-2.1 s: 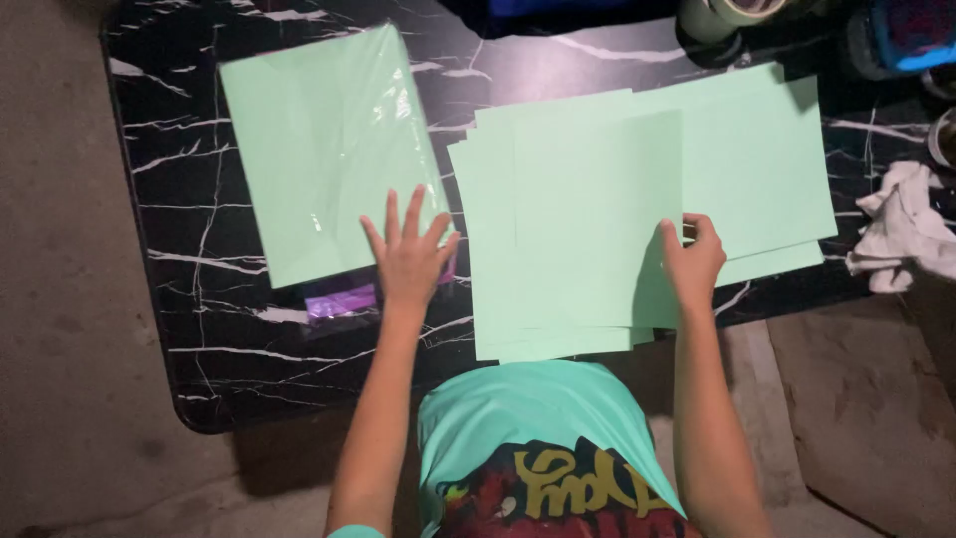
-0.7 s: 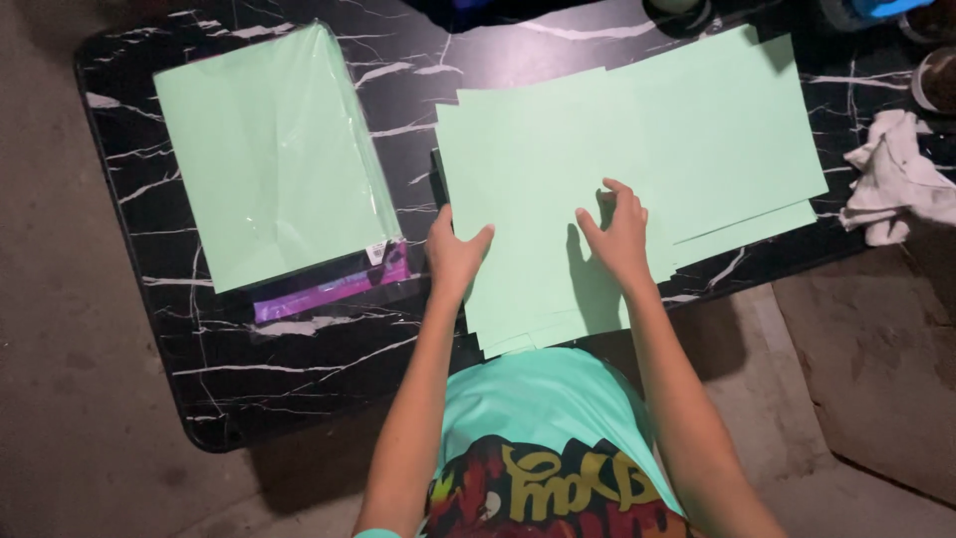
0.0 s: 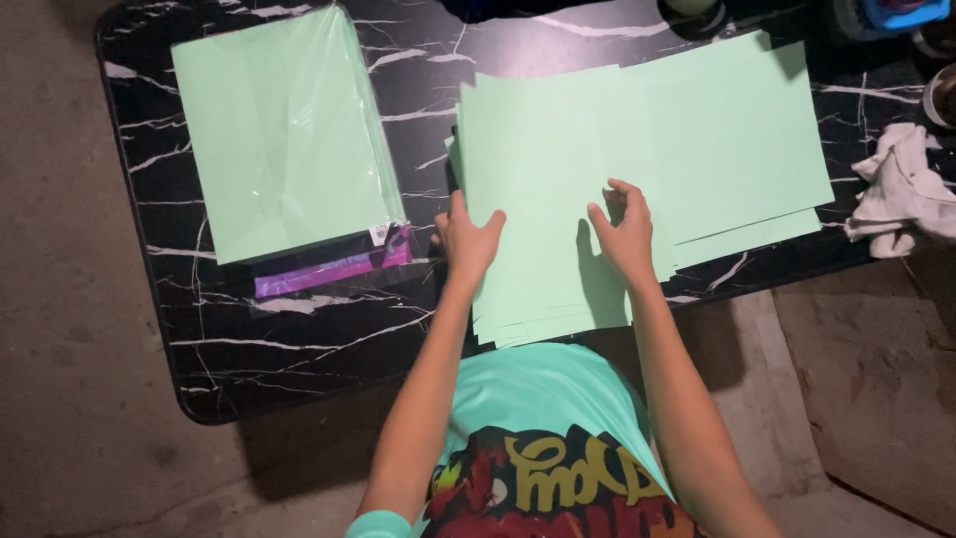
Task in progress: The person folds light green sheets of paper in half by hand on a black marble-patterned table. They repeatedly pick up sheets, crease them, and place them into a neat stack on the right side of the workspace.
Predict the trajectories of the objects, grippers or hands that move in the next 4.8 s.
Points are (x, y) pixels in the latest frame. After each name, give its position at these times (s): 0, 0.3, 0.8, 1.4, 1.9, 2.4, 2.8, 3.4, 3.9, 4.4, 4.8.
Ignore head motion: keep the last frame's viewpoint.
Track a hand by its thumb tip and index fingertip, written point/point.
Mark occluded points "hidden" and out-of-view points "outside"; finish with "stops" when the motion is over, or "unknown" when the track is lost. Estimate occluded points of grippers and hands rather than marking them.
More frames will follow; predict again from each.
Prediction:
stack of light green paper sheets: (556, 206) (562, 204) (562, 202) (570, 196) (465, 176) (514, 181) (529, 182) (544, 141) (562, 110) (541, 128) (544, 111)
left hand: (504, 219)/(457, 193) (511, 211)/(476, 183) (510, 219)/(477, 182) (509, 223)/(499, 194) (393, 236)/(376, 216) (399, 239)/(390, 228) (433, 246)/(401, 202) (447, 211)/(431, 185) (450, 165)/(439, 145) (468, 152)/(445, 121) (478, 147)/(422, 100)
right hand: (591, 207)/(611, 183) (592, 207)/(609, 183) (591, 206)/(607, 183) (627, 200)/(654, 177) (651, 208)/(679, 181) (610, 198)/(624, 149) (609, 202)/(622, 176) (617, 165)/(621, 153) (622, 144)/(623, 139) (620, 140)/(631, 124) (612, 145)/(640, 94)

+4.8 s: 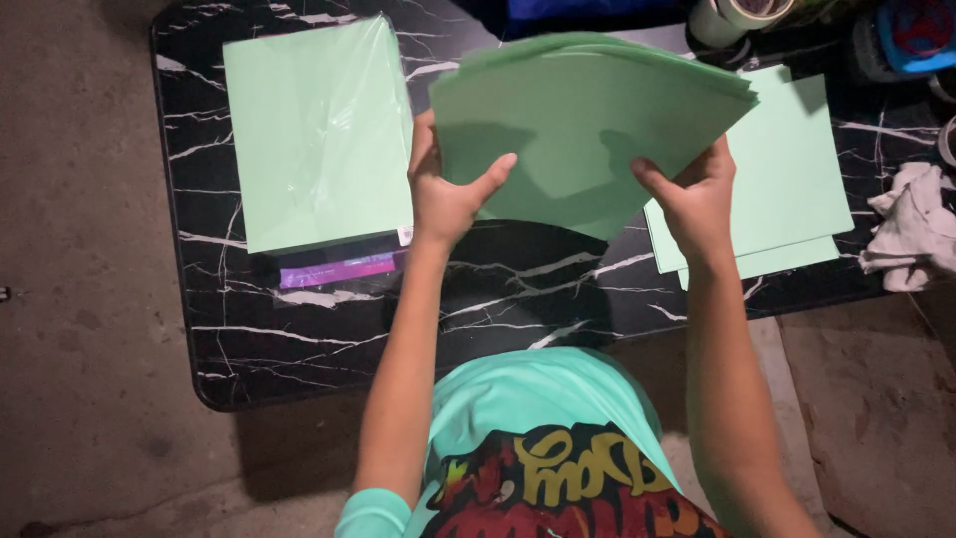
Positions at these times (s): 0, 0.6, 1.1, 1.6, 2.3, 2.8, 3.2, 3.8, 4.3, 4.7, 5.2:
stack of light green paper sheets: (575, 131) (562, 164) (549, 199) (535, 206) (602, 155) (622, 178) (618, 150) (562, 125) (551, 140) (562, 154) (552, 257)
left hand: (513, 160)/(464, 114) (492, 180)/(451, 158) (446, 133)/(436, 116) (407, 138)/(423, 184) (518, 179)/(515, 166) (515, 207)/(512, 205) (505, 228)/(509, 216) (502, 217)/(496, 213) (504, 228)/(491, 242) (495, 249)/(485, 267) (485, 236)/(468, 213)
right hand: (636, 167)/(664, 123) (625, 200)/(641, 182) (722, 150)/(697, 150) (601, 219)/(611, 184) (640, 202)/(648, 189) (606, 216)/(608, 213) (588, 233)/(590, 230) (576, 225)/(577, 218) (571, 234)/(571, 227) (601, 239)/(604, 250) (603, 321)/(605, 312)

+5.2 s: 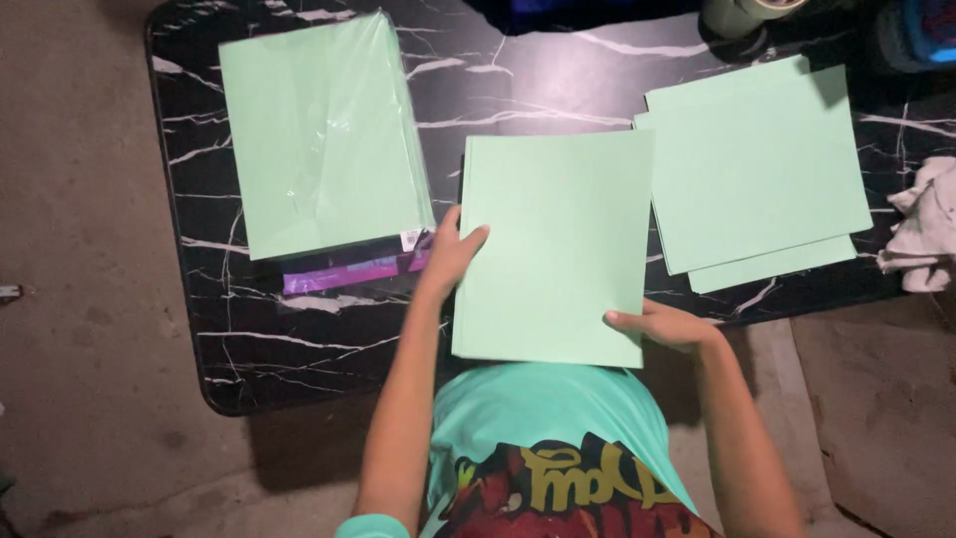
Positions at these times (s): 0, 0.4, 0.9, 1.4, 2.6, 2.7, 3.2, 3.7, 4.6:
stack of light green paper sheets: (554, 248) (548, 242) (539, 221) (536, 211) (579, 175) (560, 191) (573, 162) (587, 159) (591, 193)
left hand: (486, 228)/(468, 204) (491, 226)/(474, 210) (482, 210)/(450, 198) (473, 204)/(452, 195) (502, 211)/(449, 166) (479, 210)/(434, 155) (502, 189)/(473, 166) (498, 196)/(483, 190) (503, 238)/(486, 230)
right hand: (607, 314)/(608, 303) (594, 283)/(599, 277) (601, 213)/(615, 219) (598, 201)/(614, 197) (626, 234)/(662, 177) (632, 213)/(658, 156) (605, 203)/(624, 180) (597, 196)/(607, 185) (596, 222)/(606, 207)

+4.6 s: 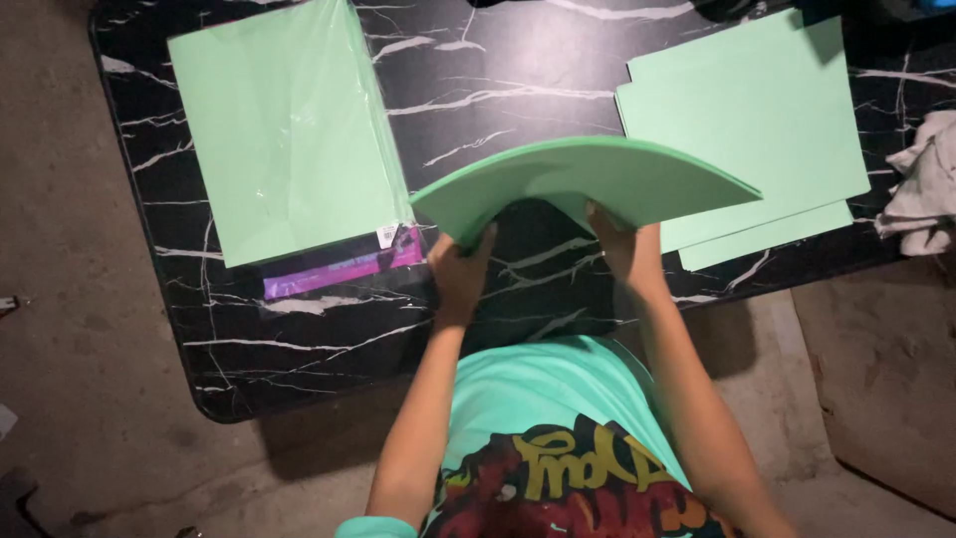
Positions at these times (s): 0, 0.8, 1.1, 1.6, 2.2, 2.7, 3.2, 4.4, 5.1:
stack of light green paper sheets: (583, 176) (578, 196) (577, 204) (561, 193) (597, 206) (617, 176) (585, 245) (544, 250) (551, 240)
left hand: (491, 228)/(474, 220) (479, 192)/(433, 140) (470, 176)/(445, 141) (432, 136)/(432, 136) (507, 224)/(479, 195) (540, 211)/(527, 160) (521, 211)/(507, 185) (472, 215)/(460, 180) (482, 205)/(472, 196)
right hand: (588, 208)/(599, 190) (757, 191)/(726, 140) (744, 178)/(732, 128) (638, 218)/(665, 191) (667, 210)/(674, 200) (654, 198)/(658, 195) (657, 191)/(682, 152) (508, 190)/(509, 198) (513, 187)/(505, 181)

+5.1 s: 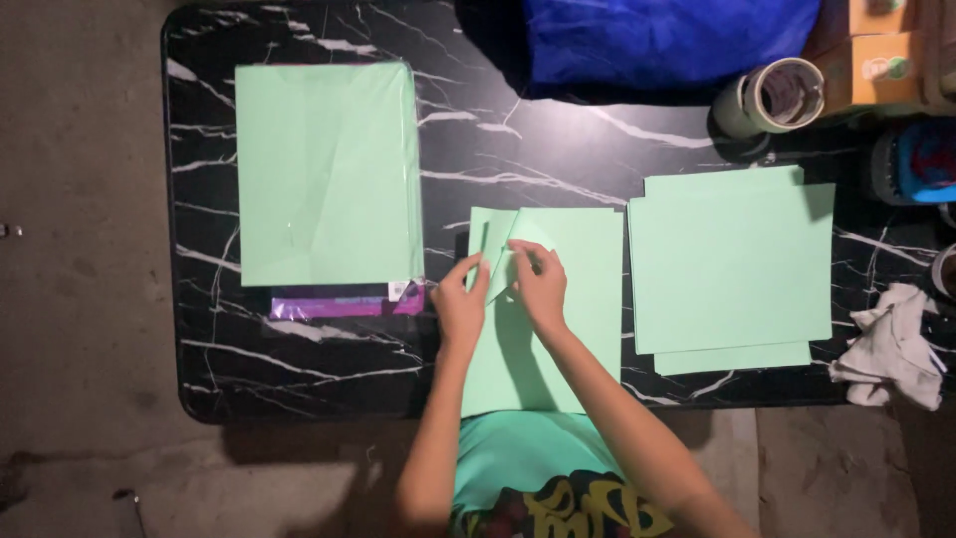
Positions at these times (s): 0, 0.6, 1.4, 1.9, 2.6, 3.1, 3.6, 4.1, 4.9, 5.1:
stack of light green paper sheets: (544, 311) (533, 305) (531, 305) (533, 299) (533, 295) (534, 290) (531, 278) stops
left hand: (485, 265)/(478, 254) (493, 263)/(477, 238) (469, 255)/(472, 241) (491, 260)/(473, 254) (481, 270)/(479, 253) (460, 233)/(462, 219) (473, 212)/(465, 214) (479, 227)/(477, 219) (478, 222)/(476, 217) (489, 225)/(492, 233)
right hand: (518, 254)/(511, 244) (506, 235)/(507, 244) (520, 233)/(518, 237) (513, 246)/(512, 238) (510, 241)/(501, 203) (549, 269)/(512, 248) (546, 270)/(508, 251) (516, 243)/(482, 207) (529, 254)/(496, 203) (520, 249)/(499, 191)

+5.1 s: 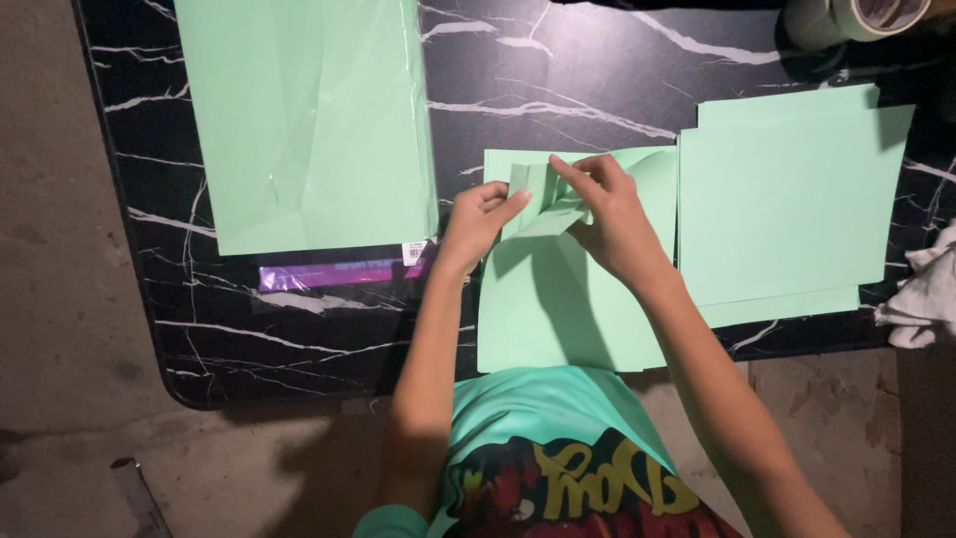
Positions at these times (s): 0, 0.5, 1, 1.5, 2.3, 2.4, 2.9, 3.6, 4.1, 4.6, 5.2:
left hand: (524, 195)/(525, 202) (517, 191)/(502, 163) (517, 190)/(502, 177) (530, 205)/(531, 194) (518, 196)/(493, 158) (518, 197)/(502, 165) (526, 190)/(518, 150) (546, 221)/(537, 159) (523, 205)/(510, 160) (526, 213)/(537, 176) (528, 202)/(509, 153)
right hand: (567, 228)/(549, 162) (586, 230)/(569, 182) (584, 239)/(577, 219) (580, 232)/(569, 196) (585, 248)/(555, 208) (582, 250)/(553, 210) (586, 244)/(562, 220) (560, 232)/(567, 164) (594, 245)/(557, 223) (596, 233)/(574, 157) (600, 244)/(557, 224)

